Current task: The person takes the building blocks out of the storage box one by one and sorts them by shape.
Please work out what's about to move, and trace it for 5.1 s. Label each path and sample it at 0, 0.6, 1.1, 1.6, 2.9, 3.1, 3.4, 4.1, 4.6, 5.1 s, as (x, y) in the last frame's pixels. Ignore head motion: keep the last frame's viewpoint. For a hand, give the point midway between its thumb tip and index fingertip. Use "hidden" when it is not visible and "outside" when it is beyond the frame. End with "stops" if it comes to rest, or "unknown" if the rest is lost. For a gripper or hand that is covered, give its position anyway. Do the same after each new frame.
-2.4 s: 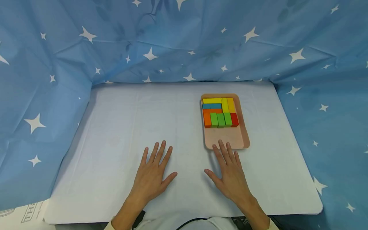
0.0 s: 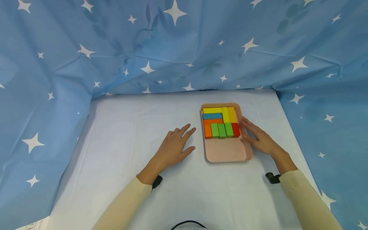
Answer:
short orange block: (208, 131) (208, 131) (211, 131) (197, 120) (135, 120) stops
left hand: (198, 138) (214, 130) (213, 130) (201, 120) (139, 120) (140, 121) (140, 121) (173, 118) (217, 130) (220, 130)

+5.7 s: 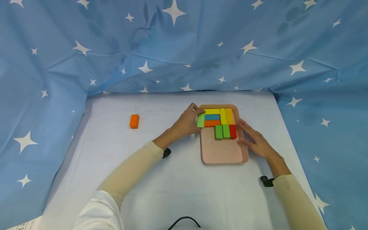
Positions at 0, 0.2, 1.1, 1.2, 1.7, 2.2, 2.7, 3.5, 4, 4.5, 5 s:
green block: (201, 121) (186, 119) (150, 120) stops
green block: (219, 132) (219, 132) (219, 132) (219, 132) (219, 132) (219, 132) (219, 132) (218, 129) (191, 117) (166, 117) (165, 119)
left hand: (206, 121) (191, 118) (154, 119) (154, 119) (154, 118) (192, 120) (224, 131) (222, 129) (195, 118) (169, 118) (169, 120)

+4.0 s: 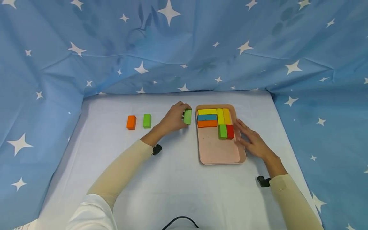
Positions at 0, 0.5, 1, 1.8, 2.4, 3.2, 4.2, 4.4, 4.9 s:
green block: (187, 117) (162, 118) stops
green block: (223, 132) (223, 132) (223, 132) (223, 132) (223, 132) (207, 119) (178, 118) stops
left hand: (192, 118) (167, 118) (166, 120) (190, 117) (228, 131) (211, 119) (183, 119) (183, 119) (189, 118)

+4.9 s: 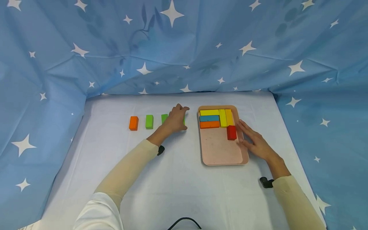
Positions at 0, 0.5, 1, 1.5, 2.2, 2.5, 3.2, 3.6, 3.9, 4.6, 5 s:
red block: (231, 132) (231, 132) (234, 133) (230, 130) (195, 114) (194, 117) stops
left hand: (191, 118) (228, 124) (236, 133) (232, 130) (199, 114) (197, 118) (197, 120) (197, 116) (204, 113) (210, 126) (212, 127)

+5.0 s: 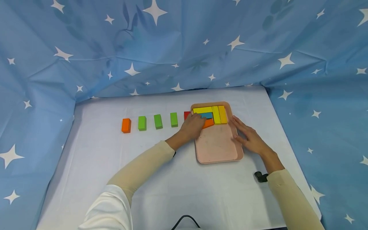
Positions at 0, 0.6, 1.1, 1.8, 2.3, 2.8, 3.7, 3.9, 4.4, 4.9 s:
long orange block: (206, 124) (207, 123) (189, 123) (132, 139) stops
left hand: (205, 125) (205, 123) (187, 123) (131, 140) (129, 140) (129, 140) (191, 121) (207, 120) (209, 119) (211, 118)

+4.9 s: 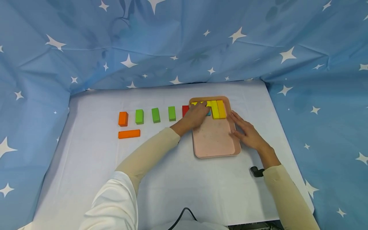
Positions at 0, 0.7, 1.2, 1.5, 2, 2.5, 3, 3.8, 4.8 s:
long blue block: (208, 112) (208, 113) (208, 115) (193, 115) (143, 128) (129, 144) (127, 146) stops
left hand: (209, 113) (211, 113) (211, 116) (197, 116) (148, 129) (131, 145) (130, 147) (149, 136) (208, 110)

